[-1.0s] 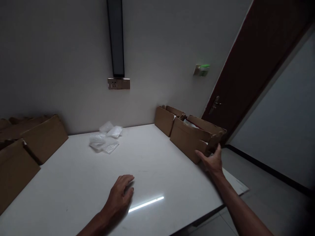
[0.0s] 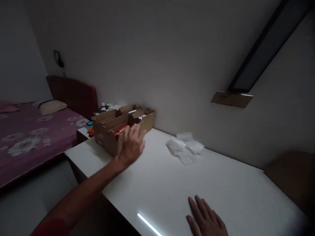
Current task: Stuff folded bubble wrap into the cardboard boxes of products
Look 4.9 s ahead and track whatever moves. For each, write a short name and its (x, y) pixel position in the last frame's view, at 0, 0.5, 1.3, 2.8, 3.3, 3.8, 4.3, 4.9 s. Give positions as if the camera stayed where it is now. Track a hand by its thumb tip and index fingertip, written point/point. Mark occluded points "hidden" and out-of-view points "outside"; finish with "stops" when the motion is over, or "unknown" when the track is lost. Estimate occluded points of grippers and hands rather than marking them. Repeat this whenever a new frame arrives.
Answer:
cardboard box with red snack packets: (122, 134) (146, 154) (151, 163) (155, 161) (174, 161) stops
short bubble wrap sheet: (176, 148) (176, 148) hidden (217, 202) (217, 219) (224, 230) stops
left hand: (143, 142)/(146, 133) (138, 155)/(143, 157) (139, 174)/(134, 162) (139, 173)/(136, 164) (139, 173)/(134, 162) (140, 171)/(135, 164) (151, 168)/(147, 159) (150, 168)/(147, 158)
right hand: (189, 217)/(187, 199) (193, 215)/(193, 200) (179, 223)/(178, 192) (233, 200)/(230, 194) (230, 223)/(228, 211) (196, 198)/(187, 183) (194, 157)/(193, 156) (196, 150)/(197, 149)

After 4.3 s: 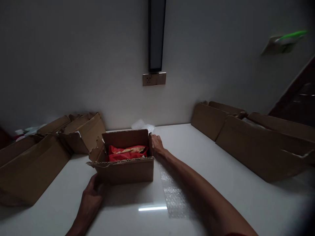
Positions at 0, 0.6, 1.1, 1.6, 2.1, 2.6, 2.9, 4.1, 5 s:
short bubble wrap sheet: (175, 195) (175, 195) (175, 195) (175, 195) (175, 195) (165, 175) (171, 180) stops
long bubble wrap sheet: hidden hidden (184, 144) (179, 166) (199, 177) (204, 177) (196, 171) outside outside
left hand: (108, 181)/(103, 172) (107, 182)/(102, 171) (106, 184)/(102, 170) (105, 186)/(100, 170) (105, 186)/(101, 170) (105, 187)/(100, 171) (105, 186)/(99, 170) outside outside
right hand: (148, 140)/(147, 139) (146, 133)/(147, 131) (183, 132)/(182, 141) (194, 176)/(191, 169) (187, 197)/(182, 180) (168, 176)/(164, 167) (230, 212)/(217, 202) outside outside

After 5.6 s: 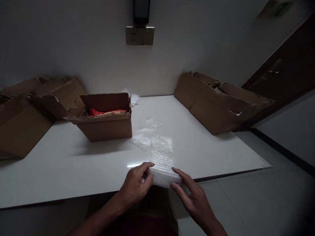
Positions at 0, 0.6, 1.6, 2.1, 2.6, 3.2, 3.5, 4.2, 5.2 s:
cardboard box with red snack packets: (105, 118) (105, 118) (105, 118) (108, 119) (99, 151) (92, 149) (92, 148) (114, 138) (195, 115)
long bubble wrap sheet: (162, 167) (160, 170) (153, 171) (130, 157) (86, 130) (89, 152) (87, 151) (112, 136) (190, 104)
left hand: (151, 174)/(155, 166) (150, 181)/(157, 169) (145, 171)/(142, 151) (88, 127)/(95, 126) (47, 180)/(55, 172) (42, 175)/(45, 171) (40, 177)/(18, 170) (88, 150)/(84, 143) (142, 131)/(143, 123)
right hand: (175, 182)/(173, 168) (173, 182)/(167, 174) (160, 175)/(158, 158) unknown

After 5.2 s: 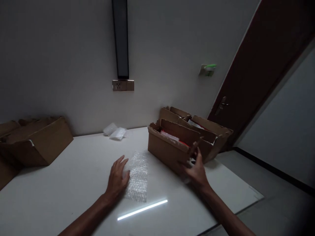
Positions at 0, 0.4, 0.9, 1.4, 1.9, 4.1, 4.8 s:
cardboard box with red snack packets: (175, 147) (163, 125) (160, 123) stops
cardboard box with white and purple packs: (40, 140) (40, 140) (40, 140) (40, 140) (43, 137) (89, 163) (69, 174)
short bubble wrap sheet: (137, 177) (137, 177) (137, 177) (112, 145) (115, 144) hidden (122, 197)
long bubble wrap sheet: (170, 136) (161, 118) hidden hidden hidden hidden hidden
left hand: (127, 170)/(128, 160) (122, 166)/(125, 160) (122, 166)/(124, 157) (71, 180)/(74, 164) (37, 139)/(43, 133) (74, 193)/(69, 182) (70, 194)/(65, 180)
right hand: (178, 160)/(196, 146) (161, 134)/(176, 129) (150, 161)/(152, 152) (120, 138)/(128, 134) (124, 142)/(127, 138) unknown

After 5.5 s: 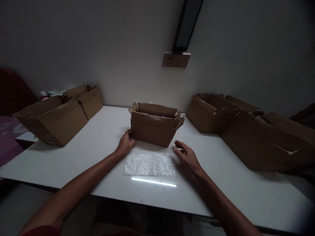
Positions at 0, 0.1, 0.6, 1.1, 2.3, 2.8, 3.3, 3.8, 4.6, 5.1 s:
cardboard box with white and purple packs: (155, 126) (156, 128) (156, 128) (156, 128) (156, 128) (156, 128) (162, 131) (180, 159) (246, 142) (246, 142)
short bubble wrap sheet: (150, 165) (150, 165) (150, 165) (150, 165) (155, 123) (154, 120) (162, 120) (178, 149) (260, 140) hidden
left hand: (134, 140)/(133, 131) (134, 149)/(134, 137) (125, 146)/(126, 137) (129, 149)/(126, 138) (142, 117)/(138, 116) (127, 110)/(127, 115) (143, 136)/(141, 128) (149, 154)/(147, 148) (180, 176)/(188, 169) (134, 149)/(138, 142)
right hand: (174, 149)/(173, 142) (175, 156)/(172, 148) (183, 152)/(182, 147) (173, 148)/(171, 141) (173, 125)/(174, 122) (191, 121)/(185, 124) (177, 146)/(177, 138) (198, 185)/(208, 157) (234, 177)/(244, 171) (166, 163)/(164, 150)

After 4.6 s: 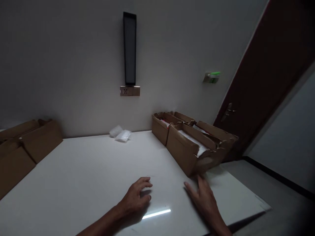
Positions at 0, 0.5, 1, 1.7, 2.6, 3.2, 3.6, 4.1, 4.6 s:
cardboard box with orange-red packets: (14, 167) (14, 167) outside (101, 172) (104, 151) (102, 149) (95, 150) stops
folded bubble wrap sheet: (124, 136) (124, 136) (124, 136) (124, 136) (130, 131) (140, 162) (137, 181) (130, 199) (133, 215)
left hand: (147, 197)/(153, 186) (94, 183)/(99, 173) outside (50, 208)/(36, 187) (89, 167)/(84, 161) (86, 168)/(80, 158) (90, 206)/(92, 188) (122, 223)/(122, 197) outside/(129, 220)
right hand: (188, 179)/(194, 170) (135, 186)/(132, 172) (120, 179)/(119, 170) (118, 193)/(118, 175) (124, 132)/(125, 131) (151, 168)/(152, 169) (154, 196)/(157, 182) (135, 193)/(134, 186) outside/(144, 219)

